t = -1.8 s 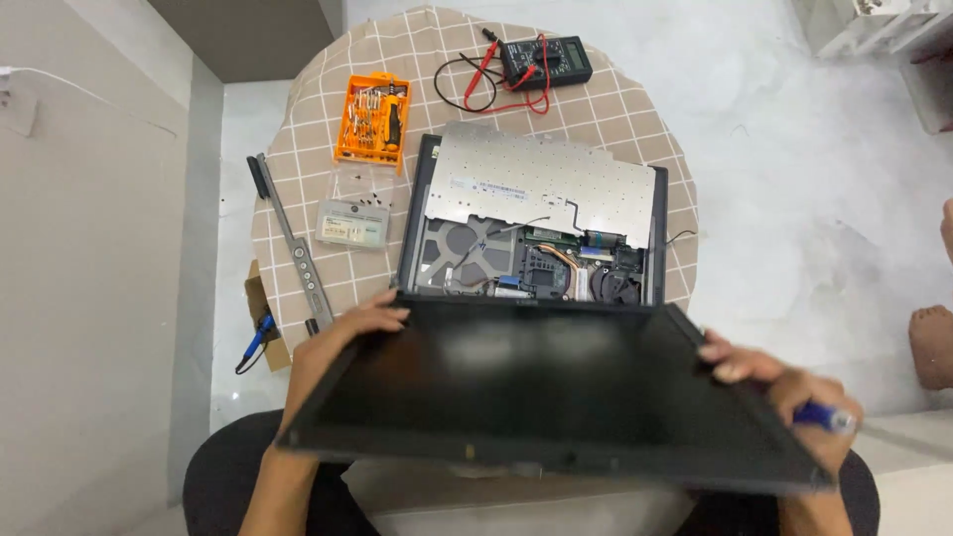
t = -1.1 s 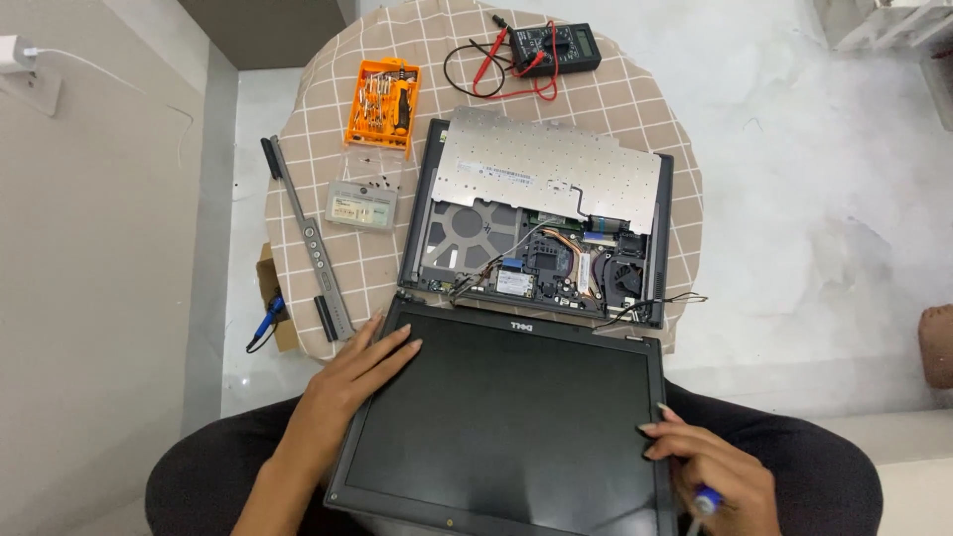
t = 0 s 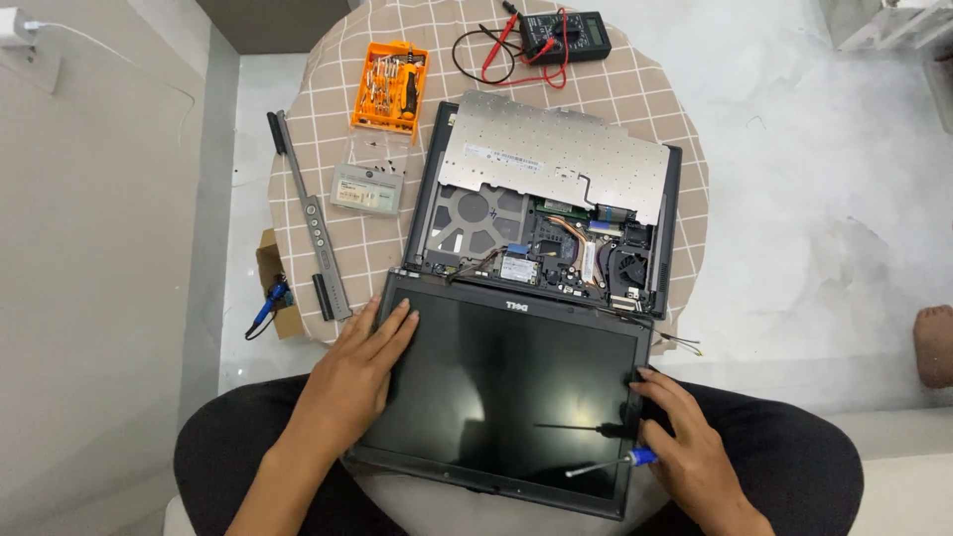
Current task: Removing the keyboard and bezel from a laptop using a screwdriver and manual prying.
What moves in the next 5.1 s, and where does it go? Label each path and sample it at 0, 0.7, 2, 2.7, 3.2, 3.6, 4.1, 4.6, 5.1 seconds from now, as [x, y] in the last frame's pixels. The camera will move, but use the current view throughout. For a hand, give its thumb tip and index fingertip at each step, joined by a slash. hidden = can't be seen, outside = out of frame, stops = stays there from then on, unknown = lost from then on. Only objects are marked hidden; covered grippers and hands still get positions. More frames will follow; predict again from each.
blue-handled screwdriver: [618, 462] [691, 387] stops
display cable with blue tab: [515, 250] [515, 250] [519, 255] [513, 247] [506, 237] [472, 230] [457, 229] [504, 235] [525, 247]
left hand: [386, 366]/[413, 316] [434, 276]/[436, 259] [498, 261]/[510, 259] [497, 261]/[506, 242] [488, 252]/[500, 232] [464, 235]/[485, 234] [453, 234]/[470, 238] [502, 245]/[502, 240] [513, 248]/[511, 245]
right hand: [635, 438]/[650, 440] [633, 410]/[666, 433] stops

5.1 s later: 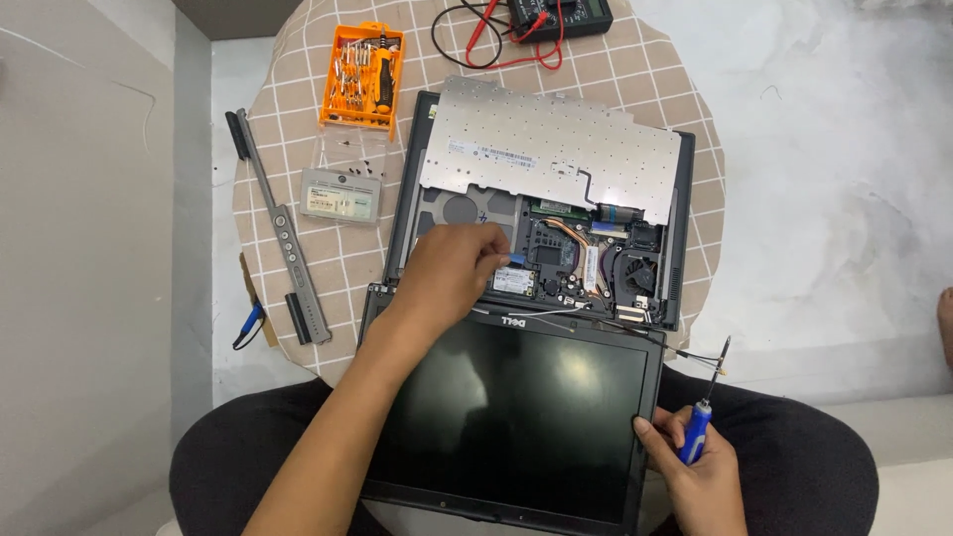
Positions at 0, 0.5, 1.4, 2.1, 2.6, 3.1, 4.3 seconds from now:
left hand: [500, 262]/[498, 257] [498, 262]/[491, 251] [496, 266]/[491, 256] [493, 262]/[484, 257] [481, 264]/[483, 260] [494, 295]/[492, 274] [491, 280]/[495, 274]

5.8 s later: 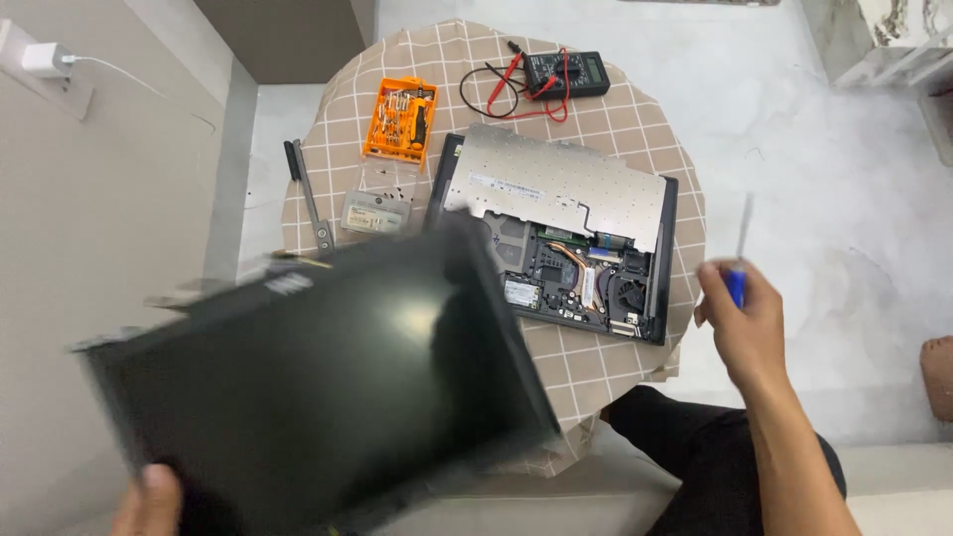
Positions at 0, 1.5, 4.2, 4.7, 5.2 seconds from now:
Dell laptop screen panel: [320, 390] [179, 207] [669, 190] [599, 245] [554, 260]
blue-handled screwdriver: [739, 265] [701, 237] hidden hidden hidden
laptop base: [551, 241] [555, 242] hidden hidden [771, 338]
laptop keyboard with silver back: [557, 186] [557, 186] hidden hidden [747, 374]
display cable with blue tab: hidden [43, 206] [691, 272] [555, 350] hidden
left hand: [174, 470]/[191, 475] [146, 353]/[137, 330] [508, 229]/[518, 222] [456, 255]/[483, 255] [464, 263]/[503, 236]
right hand: [703, 271]/[697, 277] [668, 254]/[684, 250] unknown

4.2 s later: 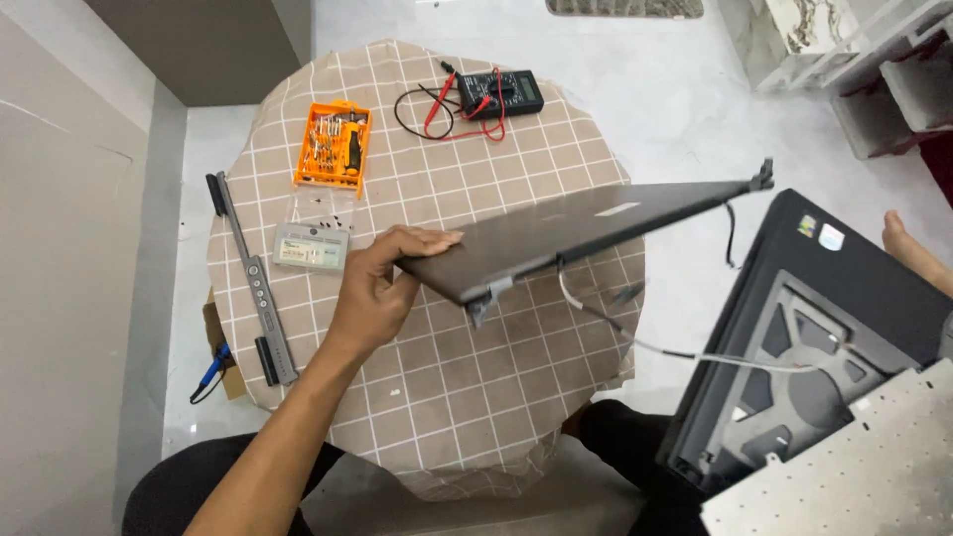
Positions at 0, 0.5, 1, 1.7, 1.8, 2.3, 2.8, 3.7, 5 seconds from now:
Dell laptop screen panel: [573, 235] [525, 280] [481, 297] [371, 270] [371, 270] [384, 286] [370, 251] hidden [573, 186]
blue-handled screwdriver: hidden hidden hidden [724, 243] [730, 246] [766, 256] [712, 249] [680, 220] [626, 264]
laptop base: hidden hidden [715, 343] [559, 285] [566, 294] [592, 297] [557, 281] [512, 258] [486, 284]
laptop keyboard with silver back: hidden hidden [694, 382] [542, 340] [549, 347] [575, 343] [533, 323] [489, 306] [476, 325]
display cable with blue tab: [625, 293] [503, 376] hidden hidden hidden hidden hidden hidden hidden
left hand: [442, 260]/[449, 253] [397, 284]/[423, 284] [405, 293]/[443, 263] [367, 295]/[383, 243] [374, 302]/[377, 257] [399, 317]/[367, 276] [383, 287]/[360, 251] [371, 261]/[386, 267] [379, 278]/[388, 286]

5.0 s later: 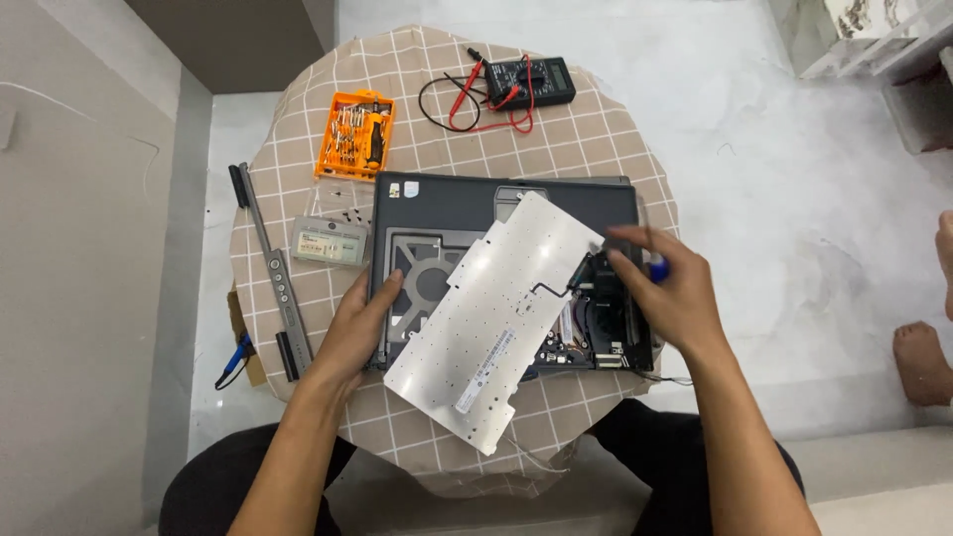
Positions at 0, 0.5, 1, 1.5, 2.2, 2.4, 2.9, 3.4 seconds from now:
blue-handled screwdriver: [655, 261] [603, 215] [607, 217] [615, 219] [678, 237] [692, 277] [663, 334] [689, 298]
laptop keyboard with silver back: [494, 317] [490, 311] [487, 304] [479, 257] [522, 234] [521, 281] [514, 320] [509, 325]
left hand: [397, 265]/[406, 274] [392, 264]/[381, 273] [395, 266]/[368, 259] [429, 272]/[358, 236] [416, 244]/[387, 203] [401, 296]/[400, 273] [413, 371]/[435, 315] [428, 387]/[429, 322]
right hand: [609, 260]/[611, 234] [564, 253]/[592, 226] [575, 234]/[604, 244] [591, 226]/[617, 246] [627, 248]/[638, 235] [644, 294]/[638, 273] [645, 342]/[625, 319] [655, 302]/[648, 280]

